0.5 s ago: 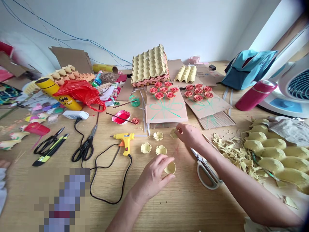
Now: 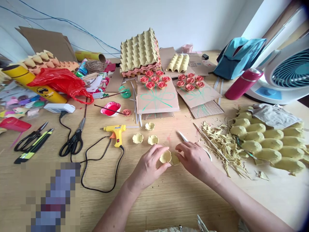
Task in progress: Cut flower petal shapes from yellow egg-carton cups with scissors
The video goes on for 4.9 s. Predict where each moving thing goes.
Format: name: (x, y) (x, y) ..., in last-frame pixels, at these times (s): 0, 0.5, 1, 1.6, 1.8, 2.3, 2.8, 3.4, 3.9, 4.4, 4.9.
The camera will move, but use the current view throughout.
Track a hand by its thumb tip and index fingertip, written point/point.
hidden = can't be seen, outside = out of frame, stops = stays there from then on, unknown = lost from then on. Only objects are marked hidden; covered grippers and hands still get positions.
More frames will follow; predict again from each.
yellow egg-carton cup: (166, 157) (174, 159) (181, 155) (181, 154) (185, 150) (182, 154) (177, 158) hidden hidden hidden hidden
left hand: (168, 163)/(171, 150) (175, 167)/(176, 149) (175, 166)/(177, 148) (174, 165)/(176, 152) (174, 165)/(176, 152) (172, 164)/(174, 152) (172, 164)/(175, 150) (173, 165)/(174, 152) (173, 165)/(173, 155) (172, 164)/(172, 156) (175, 164)/(173, 152)
right hand: (177, 152)/(177, 154) (181, 152)/(182, 157) (186, 150)/(188, 155) (188, 149)/(190, 154) (190, 147)/(192, 152) (187, 149)/(189, 154) (179, 153)/(182, 158) stops

